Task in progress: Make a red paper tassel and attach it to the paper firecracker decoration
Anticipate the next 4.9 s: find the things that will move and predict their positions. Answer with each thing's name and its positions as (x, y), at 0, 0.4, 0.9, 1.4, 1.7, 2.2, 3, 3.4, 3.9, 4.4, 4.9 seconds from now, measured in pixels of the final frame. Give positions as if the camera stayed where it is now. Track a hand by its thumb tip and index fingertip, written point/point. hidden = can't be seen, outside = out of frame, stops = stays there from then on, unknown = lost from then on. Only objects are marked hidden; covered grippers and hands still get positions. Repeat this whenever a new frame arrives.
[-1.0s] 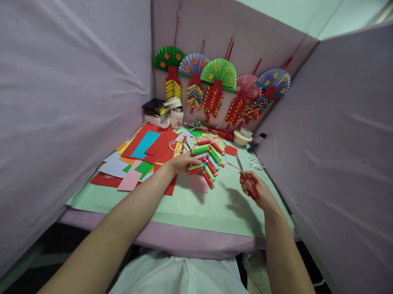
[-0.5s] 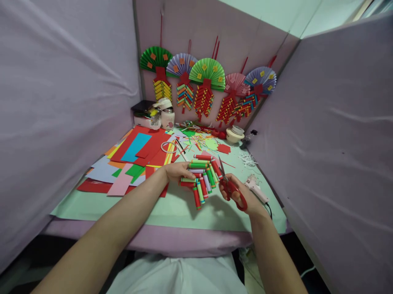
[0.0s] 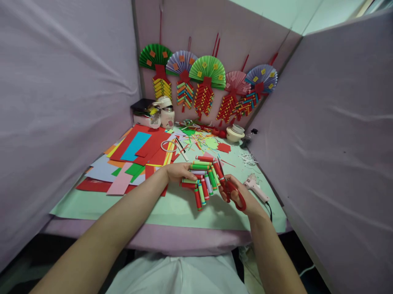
multicolored paper firecracker decoration: (203, 180) (203, 180) (203, 180) (199, 187) (198, 196) (197, 198) (196, 199) (195, 199) (193, 198) (190, 152) (194, 153)
red-handled scissors: (227, 185) (227, 185) (226, 186) (233, 187) (231, 193) (231, 198) (230, 200) (229, 201) (228, 199) (223, 186) (222, 186)
left hand: (196, 181)/(207, 173) (196, 181)/(207, 173) (196, 182)/(206, 174) (193, 187)/(204, 180) (189, 194)/(202, 191) (190, 197)/(201, 195) (188, 198)/(201, 196) (188, 198)/(200, 196) (186, 197)/(198, 194) (187, 153)/(191, 149) (192, 152)/(195, 149)
right hand: (234, 191)/(223, 184) (229, 190)/(225, 188) (226, 189)/(225, 187) (235, 194)/(229, 188) (235, 203)/(226, 195) (233, 211)/(225, 199) (231, 209)/(226, 202) (227, 206)/(226, 204) (226, 201)/(226, 201) (219, 194)/(224, 183) (225, 190)/(227, 183)

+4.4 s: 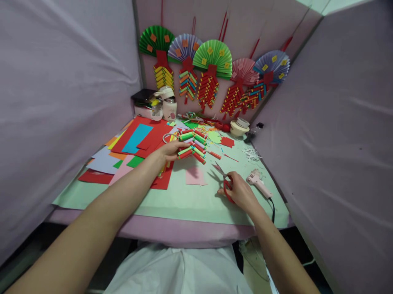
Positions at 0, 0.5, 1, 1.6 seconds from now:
multicolored paper firecracker decoration: (193, 145) (197, 146) (210, 159) (206, 159)
left hand: (190, 146)/(194, 142) (195, 145)/(197, 143) (208, 160)/(212, 157) (201, 155)/(205, 153)
right hand: (221, 189)/(227, 178) (228, 185)/(230, 177) (228, 182)/(229, 175) (229, 180)/(230, 173)

